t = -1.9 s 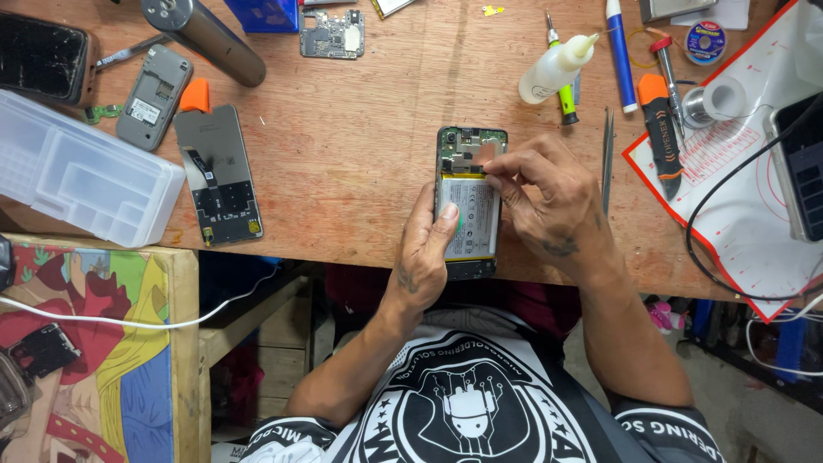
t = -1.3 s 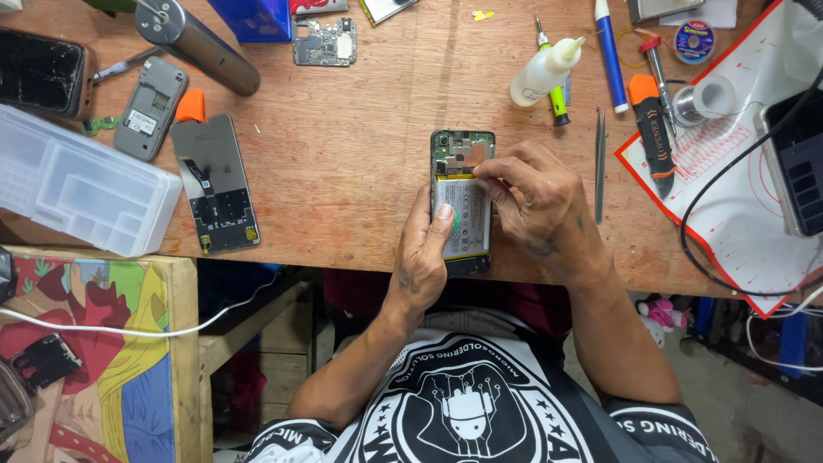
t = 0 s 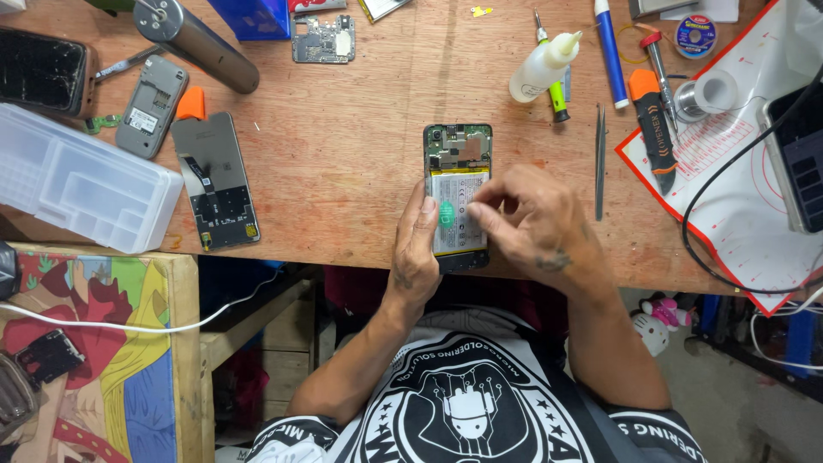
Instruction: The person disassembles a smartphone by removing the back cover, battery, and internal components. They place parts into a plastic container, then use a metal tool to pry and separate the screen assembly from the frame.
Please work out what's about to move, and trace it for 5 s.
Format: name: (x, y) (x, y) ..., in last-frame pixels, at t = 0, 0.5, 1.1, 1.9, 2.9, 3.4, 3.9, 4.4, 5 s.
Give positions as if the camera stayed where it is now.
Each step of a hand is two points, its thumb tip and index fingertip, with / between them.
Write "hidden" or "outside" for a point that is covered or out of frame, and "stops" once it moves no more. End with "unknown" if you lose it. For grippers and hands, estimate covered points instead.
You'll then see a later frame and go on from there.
smartphone frame with circuit board: (458, 197) (459, 194) (446, 193) (449, 196) (458, 200) (443, 197) (444, 194) (441, 195) (444, 203)
silver battery with yellow edges and green tab: (460, 211) (461, 210) (500, 201) (535, 183) stops
left hand: (427, 199)/(454, 175) (422, 206)/(434, 178) (415, 199)/(435, 166) (419, 212)/(444, 172) (428, 213)/(449, 213) (401, 203)/(456, 183) (410, 206)/(452, 173) (401, 202)/(460, 182) (403, 206)/(461, 191)
right hand: (472, 208)/(485, 202) (449, 223)/(465, 227) (521, 204)/(544, 168) (489, 211)/(501, 189) (457, 205)/(462, 212) (469, 215)/(478, 208) (432, 250)/(444, 243) (438, 247)/(451, 249) (462, 244)/(465, 247)

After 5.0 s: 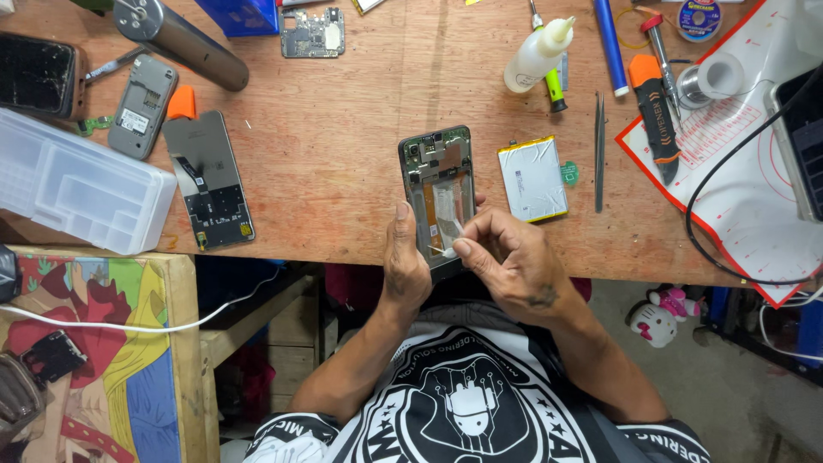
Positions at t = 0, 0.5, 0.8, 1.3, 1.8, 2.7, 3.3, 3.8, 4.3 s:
left hand: (399, 204)/(459, 188) (400, 206)/(451, 179) (399, 211)/(443, 174) (382, 210)/(446, 178) (399, 198)/(459, 180) (451, 224)/(468, 179) (460, 209)/(464, 205) (463, 208)/(466, 202) (465, 210)/(472, 203)
right hand: (460, 242)/(463, 245) (462, 238)/(478, 220) (439, 268)/(457, 243) (457, 243)/(465, 248) (466, 218)/(479, 222) (495, 222)/(502, 220) (472, 222)/(493, 242) (467, 226)/(495, 249) (470, 188)/(472, 179)

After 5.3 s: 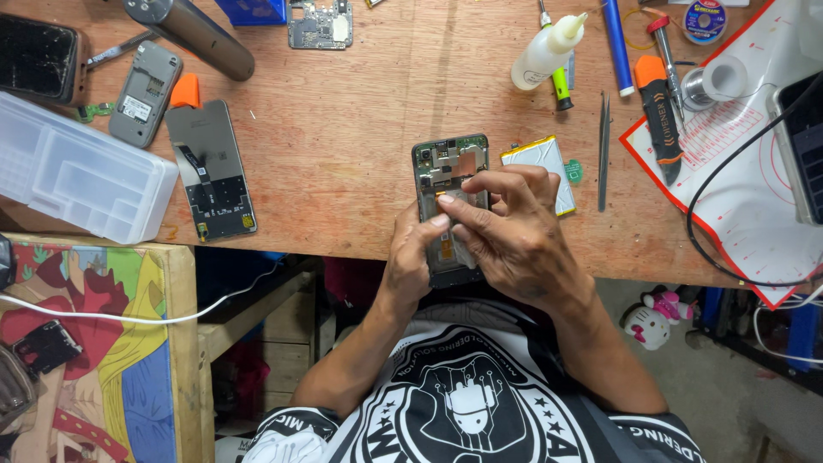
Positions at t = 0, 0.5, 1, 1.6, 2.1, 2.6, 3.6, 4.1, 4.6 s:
smartphone frame with circuit board: (453, 210) (453, 213) (461, 215) (461, 218) (462, 227) (466, 233) (459, 212) stops
left hand: (440, 219)/(462, 195) (425, 197)/(472, 198) (442, 201)/(484, 194) (432, 200)/(479, 208) (433, 202)/(466, 225) (439, 202)/(464, 237) (419, 197)/(463, 216) (423, 202)/(457, 227) (423, 208)/(464, 215)
right hand: (455, 231)/(442, 204) (490, 178)/(502, 142) (485, 175)/(502, 149) (491, 159)/(496, 149) (481, 179)/(498, 144) (488, 178)/(488, 160) (447, 248)/(471, 223) (463, 218)/(473, 218) (467, 209)/(462, 183)

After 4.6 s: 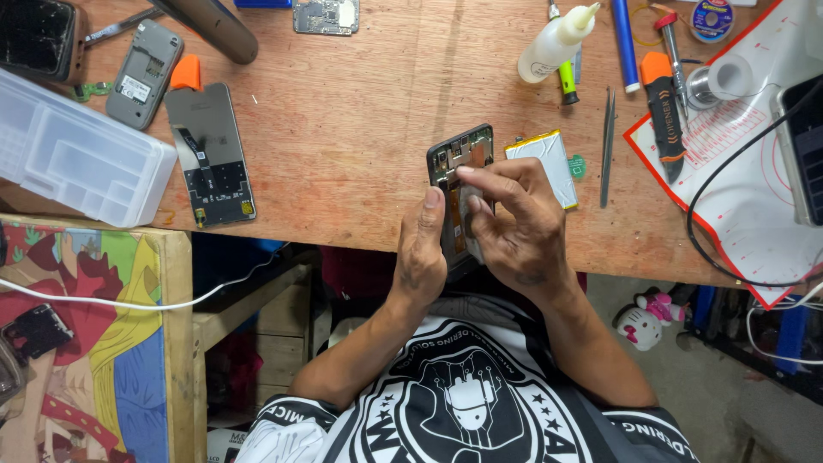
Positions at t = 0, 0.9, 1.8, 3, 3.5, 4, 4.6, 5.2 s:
smartphone frame with circuit board: (462, 201) (456, 202) (430, 154) (450, 147) (453, 146) (452, 151) (452, 151) (483, 139)
phone screen with orange flex cable: hidden hidden hidden hidden hidden (444, 155) (442, 155) (420, 156)
left hand: (428, 199)/(469, 207) (417, 190)/(465, 195) (393, 147)/(422, 103) (456, 166)/(419, 90) (466, 177)/(424, 85) (468, 215)/(424, 88) (458, 214)/(422, 92) (427, 215)/(416, 99)
right hand: (473, 201)/(469, 174) (489, 230)/(496, 227) (444, 256)/(468, 210) (469, 232)/(474, 201) (480, 226)/(480, 195) (479, 230)/(475, 203) (476, 233)/(474, 208) (521, 216)/(527, 186)

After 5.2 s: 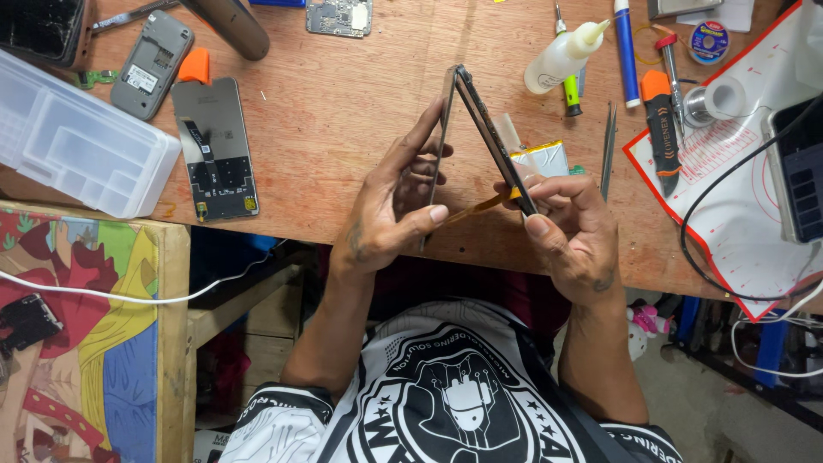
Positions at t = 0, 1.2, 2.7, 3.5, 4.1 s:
smartphone frame with circuit board: (496, 144) (517, 138) (481, 187) (461, 193) (442, 208)
phone screen with orange flex cable: (438, 157) (335, 152) (311, 145) stops
metal tweezers: (608, 154) (608, 154) (608, 154) (619, 149) (563, 193)
left hand: (442, 215)/(434, 101) (300, 172)/(349, 139) (451, 256)/(420, 116) (488, 239)/(428, 164) (474, 248)/(406, 186)
right hand: (531, 221)/(537, 192) (609, 172)/(551, 169) (574, 174)/(532, 189) (593, 162)/(621, 156) (537, 209)/(549, 183)

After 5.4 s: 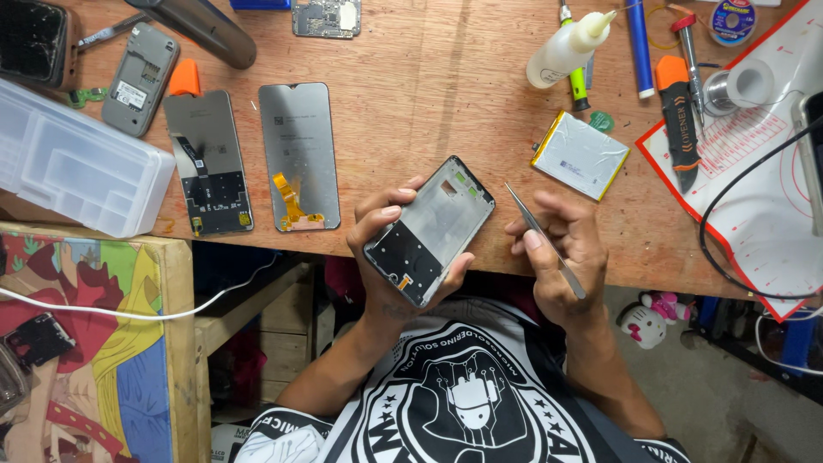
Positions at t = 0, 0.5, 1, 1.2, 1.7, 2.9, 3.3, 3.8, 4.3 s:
smartphone frame with circuit board: (430, 231) (442, 237) (451, 241) (450, 239) (459, 240) (464, 243) (460, 242) (427, 224) (417, 220)
metal tweezers: (545, 240) (543, 256) (533, 256) (530, 257) (525, 257) (527, 255) (525, 250) stops
left hand: (475, 258)/(397, 213) (487, 266)/(417, 228) (504, 264)/(451, 203) (498, 254)/(456, 209) (503, 245)/(462, 218) (500, 248)/(470, 226) (498, 245)/(465, 224) (469, 225)/(423, 191) (462, 221)/(414, 184)
right hand: (536, 234)/(540, 205) (528, 241)/(531, 234) (518, 239)/(523, 230) (517, 242)/(523, 233) (510, 243)/(519, 234) (512, 241)/(519, 233) (512, 239)/(518, 230) (511, 231)/(517, 221) (513, 233)/(513, 224)

